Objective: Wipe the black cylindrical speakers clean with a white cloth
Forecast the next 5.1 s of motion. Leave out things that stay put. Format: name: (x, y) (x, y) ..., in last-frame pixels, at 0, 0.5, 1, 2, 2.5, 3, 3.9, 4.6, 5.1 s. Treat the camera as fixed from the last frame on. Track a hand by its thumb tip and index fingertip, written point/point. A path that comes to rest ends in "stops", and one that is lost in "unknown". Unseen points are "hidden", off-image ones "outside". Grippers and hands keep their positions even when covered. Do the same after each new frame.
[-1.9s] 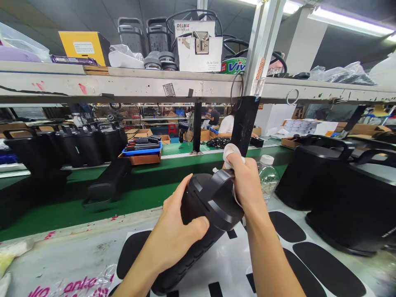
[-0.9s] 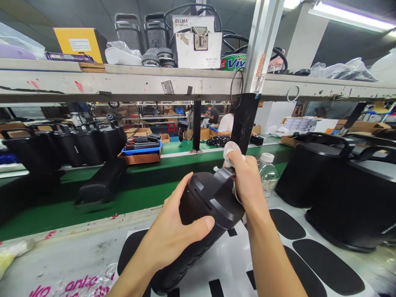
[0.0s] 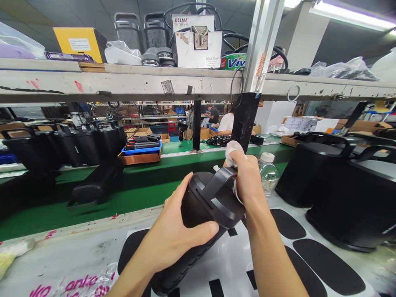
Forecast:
black cylindrical speaker with handle: (198, 225) (201, 194) (148, 178) (179, 177) (172, 207) (156, 211) stops
white wiping cloth: (233, 154) (307, 169) (259, 184) (221, 196) (217, 207) (143, 213) (202, 177) (128, 217) (157, 211)
left hand: (212, 219)/(192, 174) (142, 172)/(161, 184) (28, 186)/(63, 174) (78, 166)/(107, 155) unknown
right hand: (228, 150)/(232, 169) (313, 158)/(286, 184) unknown

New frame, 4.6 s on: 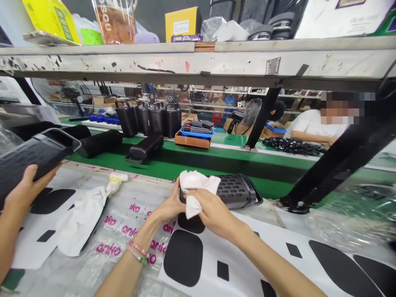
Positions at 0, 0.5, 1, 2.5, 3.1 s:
white wiping cloth: (197, 188) (221, 193) (226, 194) stops
right hand: (199, 207)/(183, 200) (201, 197)/(190, 181) (197, 189)/(189, 188) stops

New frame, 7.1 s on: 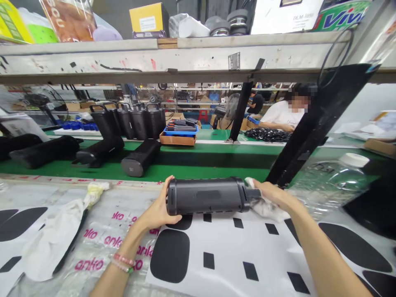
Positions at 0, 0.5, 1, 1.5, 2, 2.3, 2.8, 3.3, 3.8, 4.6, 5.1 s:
black cylindrical speaker with handle: (209, 196) (214, 195) (214, 194) (206, 192) (207, 187) (195, 188) (191, 177) (211, 172) (212, 173) (225, 181) (241, 189)
white wiping cloth: (266, 204) (258, 178) (259, 180) (263, 177) (269, 154) (219, 180) (263, 166) (252, 171) (240, 171) (283, 177) (276, 163)
left hand: (181, 216)/(173, 176) (188, 219)/(174, 176) (186, 215)/(172, 177) (180, 205)/(171, 177) (218, 203)/(214, 158) (211, 191)/(212, 160) (201, 166)/(189, 145) (218, 178)/(194, 148) (221, 181)/(198, 152) (236, 194)/(214, 154) (240, 212)/(220, 162)
right hand: (252, 178)/(255, 184) (251, 172)/(250, 180) (255, 172)/(254, 182) (259, 173)/(264, 188) (256, 157)/(252, 167) (220, 191)/(209, 189) (274, 159)/(267, 175) (258, 155)/(248, 168) (238, 172)/(223, 153) (288, 153)/(272, 170) (279, 148)/(263, 161)

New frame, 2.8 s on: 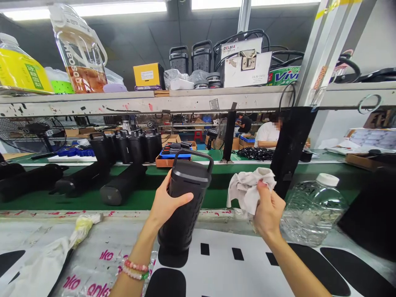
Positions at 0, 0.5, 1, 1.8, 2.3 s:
black cylindrical speaker with handle: (184, 205) (204, 198) (204, 199) (216, 207) (231, 215)
white wiping cloth: (249, 190) (239, 196) (226, 197) (265, 201) (258, 187)
left hand: (193, 193)/(181, 171) (210, 204)/(186, 174) (214, 207)/(190, 178) (228, 220)/(204, 180) (233, 240)/(211, 187)
right hand: (257, 183)/(254, 199) (242, 180)/(236, 193) (225, 199)/(211, 180) (263, 179)/(256, 194) (258, 174)/(248, 185)

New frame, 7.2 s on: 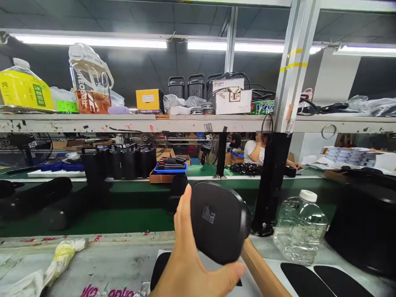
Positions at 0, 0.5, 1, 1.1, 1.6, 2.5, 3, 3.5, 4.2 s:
white wiping cloth: hidden hidden (273, 197) (274, 229) (233, 207) (255, 223) (204, 220) (204, 220) (200, 221)
black cylindrical speaker with handle: (220, 221) (220, 203) (227, 217) (221, 229) (215, 234) stops
left hand: (233, 257)/(183, 189) (194, 210)/(171, 178) (183, 198)/(189, 206) (184, 205)/(189, 218) (188, 211)/(190, 225) (191, 237)/(187, 218) (193, 238)/(184, 214) (192, 243)/(182, 213) (192, 244)/(181, 213)

